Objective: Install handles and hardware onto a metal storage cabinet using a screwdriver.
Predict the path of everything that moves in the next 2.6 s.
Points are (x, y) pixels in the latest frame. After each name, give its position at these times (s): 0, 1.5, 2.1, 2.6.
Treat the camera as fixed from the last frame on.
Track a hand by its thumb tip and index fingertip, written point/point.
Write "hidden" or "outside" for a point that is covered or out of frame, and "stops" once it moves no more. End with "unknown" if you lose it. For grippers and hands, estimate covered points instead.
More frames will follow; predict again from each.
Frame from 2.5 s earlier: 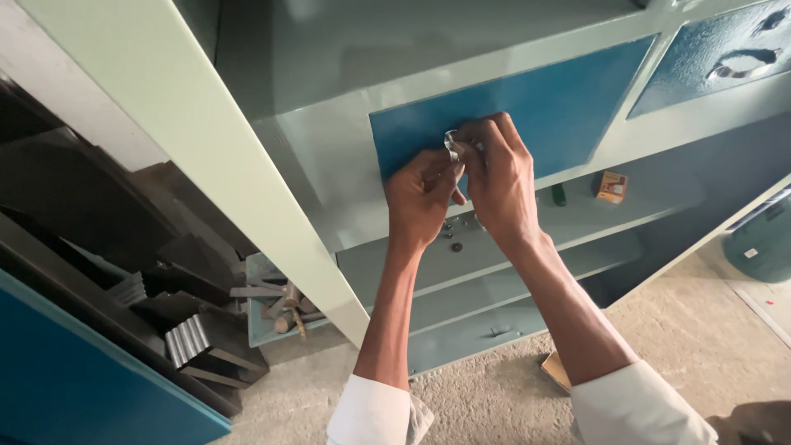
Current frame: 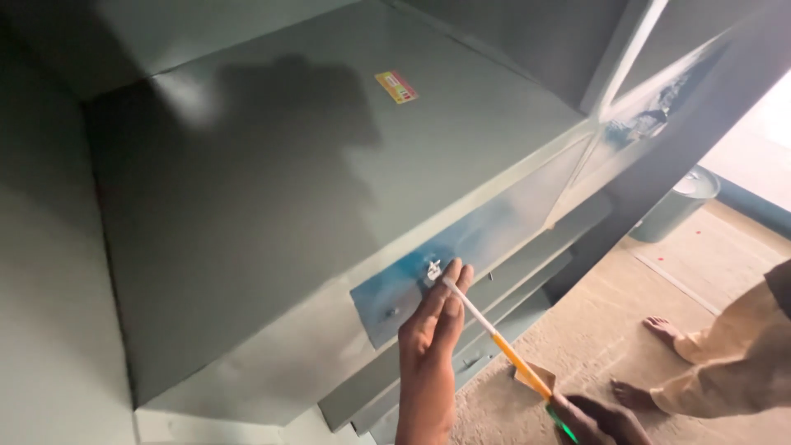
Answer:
green and yellow screwdriver: (524, 368) (557, 375) (585, 384) (601, 410)
curved chrome handle: (431, 274) (474, 289) (533, 328) outside
left hand: (455, 294)/(458, 263) (509, 325)/(520, 322) (498, 268)/(500, 267) (535, 333)/(533, 321)
right hand: (559, 402)/(557, 408) (584, 430)/(579, 389) outside outside

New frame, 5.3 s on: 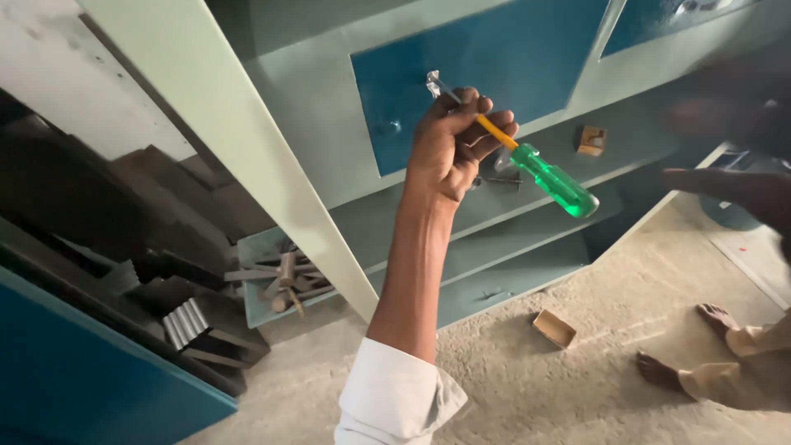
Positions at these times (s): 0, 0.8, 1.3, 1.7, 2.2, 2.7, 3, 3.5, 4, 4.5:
green and yellow screwdriver: (509, 143) (506, 144) (512, 161) (510, 159) (508, 159) (481, 147) (485, 140) (491, 147) (493, 154) (495, 184)
curved chrome handle: (435, 89) (435, 89) (435, 89) (435, 89) (469, 122) (460, 101) (465, 99) (464, 103) (455, 121) (463, 107)
left hand: (471, 100)/(472, 100) (472, 98)/(476, 85) (476, 105)/(473, 101) (469, 99)/(471, 99) (460, 128)/(447, 117) (442, 97)/(447, 99) (455, 115)/(462, 100) (471, 125)/(469, 104) (467, 148)/(454, 116) (452, 143)/(460, 134)
right hand: (637, 261)/(667, 178) (557, 177)/(530, 184) (525, 213)/(541, 168) (516, 211)/(530, 168) (539, 215)/(525, 161) (511, 204)/(505, 149) (507, 198)/(506, 147) (517, 157)/(500, 155) (513, 166)/(503, 151) (517, 223)/(512, 196)

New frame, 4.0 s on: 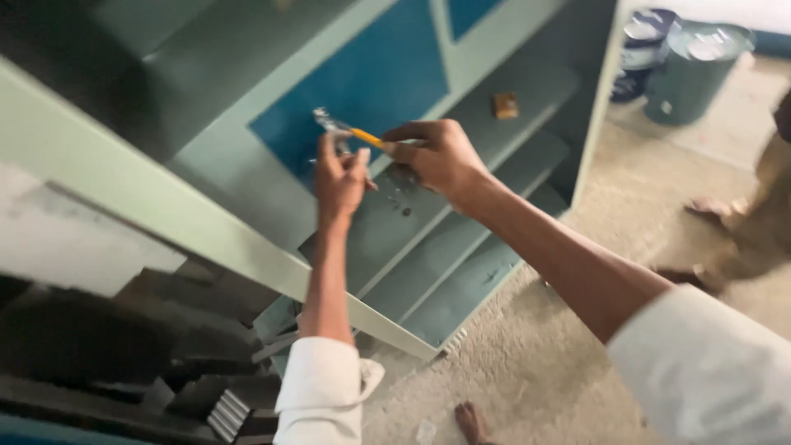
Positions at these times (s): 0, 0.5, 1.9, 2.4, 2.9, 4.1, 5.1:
green and yellow screwdriver: (377, 142) (401, 168) (399, 169) (398, 176) (398, 175) (400, 192) (405, 180)
left hand: (366, 144)/(347, 121) (359, 145)/(363, 135) (368, 148)/(365, 126) (364, 149)/(368, 129) (361, 149)/(361, 136) (366, 163)/(365, 142) (377, 156)/(373, 133)
right hand: (394, 147)/(387, 137) (421, 195)/(409, 173) (412, 187)/(401, 164) (419, 210)/(403, 181) (414, 204)/(409, 164) (431, 228)/(410, 197) (423, 210)/(416, 183)

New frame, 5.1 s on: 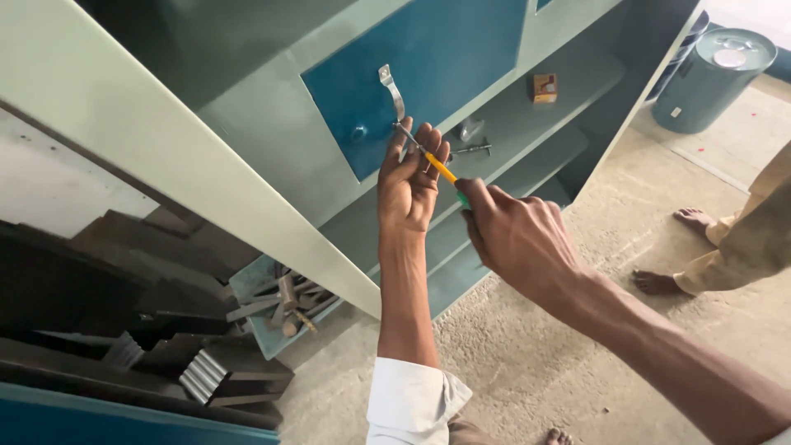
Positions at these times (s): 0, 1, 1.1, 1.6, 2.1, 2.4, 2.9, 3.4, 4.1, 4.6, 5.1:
green and yellow screwdriver: (450, 177) (470, 181) (461, 196) (459, 189) (455, 185) (451, 188) (471, 190) (466, 198) (462, 193) (469, 199) (440, 208)
left hand: (416, 146)/(409, 118) (424, 148)/(407, 123) (422, 152)/(404, 127) (416, 150)/(404, 124) (413, 151)/(405, 127) (404, 148)/(401, 126) (414, 157)/(406, 132) (431, 168)/(432, 144) (417, 166)/(404, 136) (416, 159)/(411, 137) (404, 162)/(405, 141)
right hand: (475, 216)/(470, 184) (494, 204)/(479, 201) (485, 205)/(473, 203) (484, 200)/(476, 213) (460, 206)/(467, 173) (467, 217)/(471, 190) (468, 228)/(462, 212) (489, 210)/(473, 209) (473, 230)/(467, 195) (492, 211)/(474, 202) (467, 225)/(447, 212)

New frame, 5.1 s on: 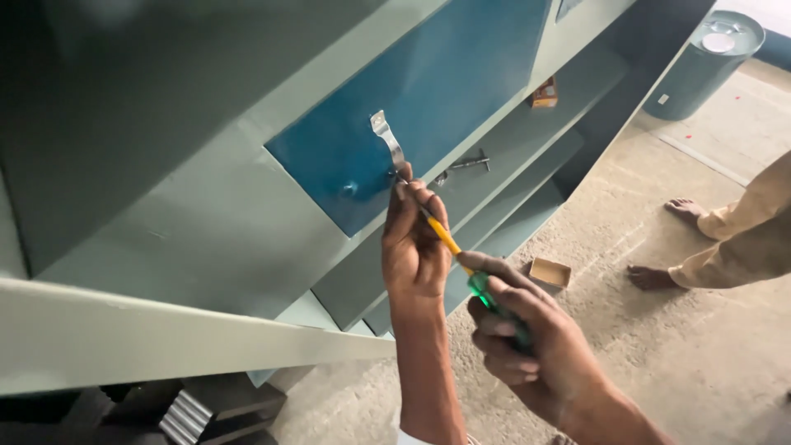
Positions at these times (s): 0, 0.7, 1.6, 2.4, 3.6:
green and yellow screwdriver: (457, 252) (471, 239) (478, 221) stops
left hand: (408, 192)/(407, 165) (403, 186)/(408, 160) (419, 190)/(420, 178) (409, 178)/(405, 151) (441, 172)/(420, 144)
right hand: (498, 281)/(467, 259) (511, 298)/(482, 248) (516, 233)/(493, 226) (500, 279)/(485, 225) (505, 270)/(490, 226)

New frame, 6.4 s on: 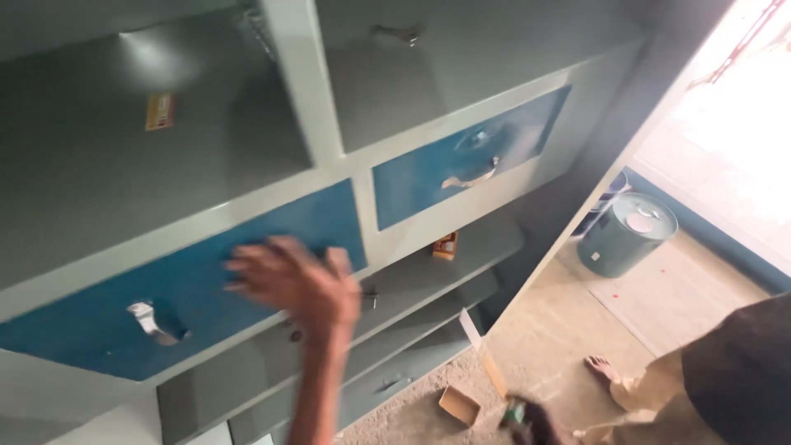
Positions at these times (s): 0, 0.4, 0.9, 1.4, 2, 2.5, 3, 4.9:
green and yellow screwdriver: (499, 383) (575, 287) (557, 270) (618, 257) (587, 238) outside outside hidden
curved chrome handle: (154, 326) (154, 326) (154, 326) (154, 326) (154, 326) (154, 326) (154, 326) (173, 344)
large blue locker door: (210, 284) (210, 284) (210, 284) (210, 284) (210, 284) (210, 284) (210, 284) (248, 278)
bunch of metal keys: (399, 33) (399, 33) (399, 33) (399, 33) (399, 33) (399, 33) outside hidden
left hand: (352, 253)/(297, 234) (462, 218)/(477, 208) (464, 214)/(477, 204) (521, 197)/(530, 174) (508, 192)/(517, 176) (269, 372)/(275, 357) (376, 323)/(374, 305) (223, 350)/(198, 333)
right hand: (536, 420)/(537, 393) (553, 323)/(549, 287) (552, 308)/(546, 277) (597, 280)/(598, 255) (593, 255)/(575, 240) (435, 27)/(430, 13) (590, 8)/outside outside

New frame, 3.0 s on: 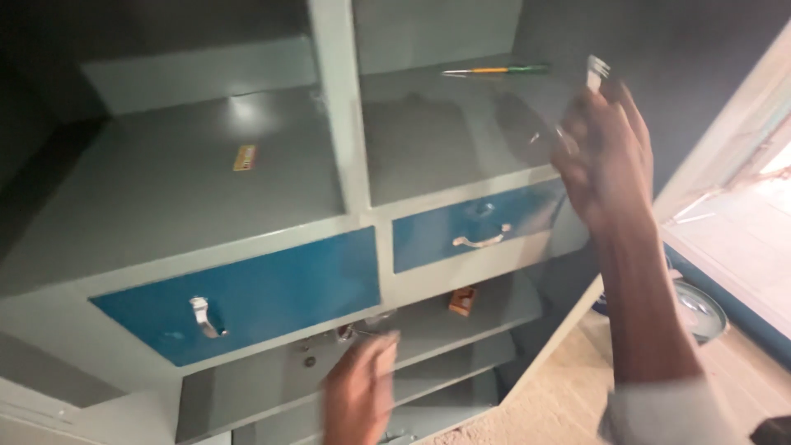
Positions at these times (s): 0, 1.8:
curved chrome handle: (205, 320) (209, 345)
large blue locker door: (253, 297) (270, 301)
left hand: (384, 358)/(384, 340) (245, 360)/(227, 341)
right hand: (591, 98)/(585, 85) outside

